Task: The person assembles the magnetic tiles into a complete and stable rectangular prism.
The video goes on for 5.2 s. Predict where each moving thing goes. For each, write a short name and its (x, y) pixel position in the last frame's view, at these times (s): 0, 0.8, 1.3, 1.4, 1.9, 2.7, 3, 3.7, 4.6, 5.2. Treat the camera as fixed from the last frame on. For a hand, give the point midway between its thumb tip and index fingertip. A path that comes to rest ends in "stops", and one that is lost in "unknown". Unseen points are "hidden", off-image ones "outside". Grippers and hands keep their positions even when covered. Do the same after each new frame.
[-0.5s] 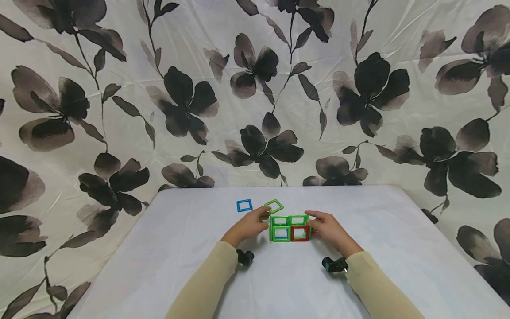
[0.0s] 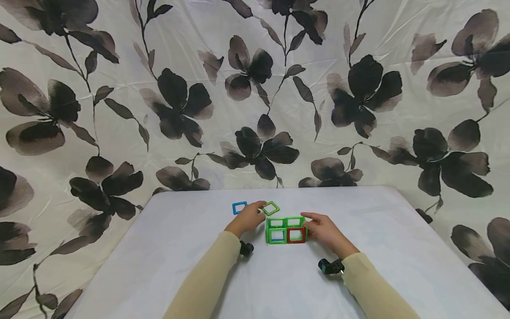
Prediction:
light green square magnetic tile: (270, 208) (270, 208) (271, 207) (271, 208) (269, 209) (267, 205) (269, 205) (277, 213) (288, 219) (294, 223)
left hand: (258, 208) (264, 206) (261, 207) (261, 208) (261, 210) (259, 204) (260, 204) (269, 212) (280, 220) (285, 223)

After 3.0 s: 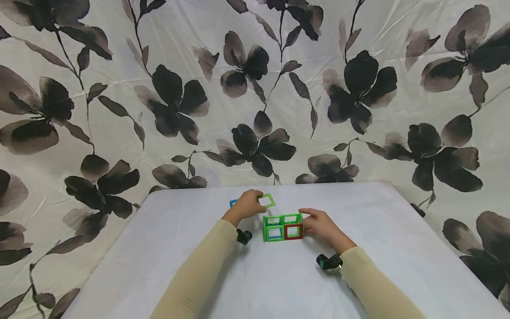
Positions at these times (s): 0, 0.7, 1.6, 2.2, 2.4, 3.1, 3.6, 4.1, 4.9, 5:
light green square magnetic tile: (266, 201) (275, 209) (285, 215) (291, 219) stops
left hand: (257, 201) (266, 209) (277, 216) (282, 219) (282, 219) (283, 218) (283, 218) (276, 212) (259, 203) (257, 201)

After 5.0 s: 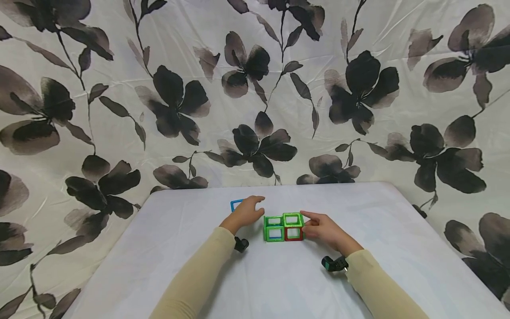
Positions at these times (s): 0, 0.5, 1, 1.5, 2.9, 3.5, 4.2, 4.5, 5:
blue square magnetic tile: (237, 206) (240, 205) (242, 205) (241, 205) (251, 207) (254, 209) (261, 216) (265, 218) (270, 221)
left hand: (257, 202) (246, 203) (239, 203) (236, 204) (246, 207) (250, 208) (257, 214) (260, 217) (266, 220)

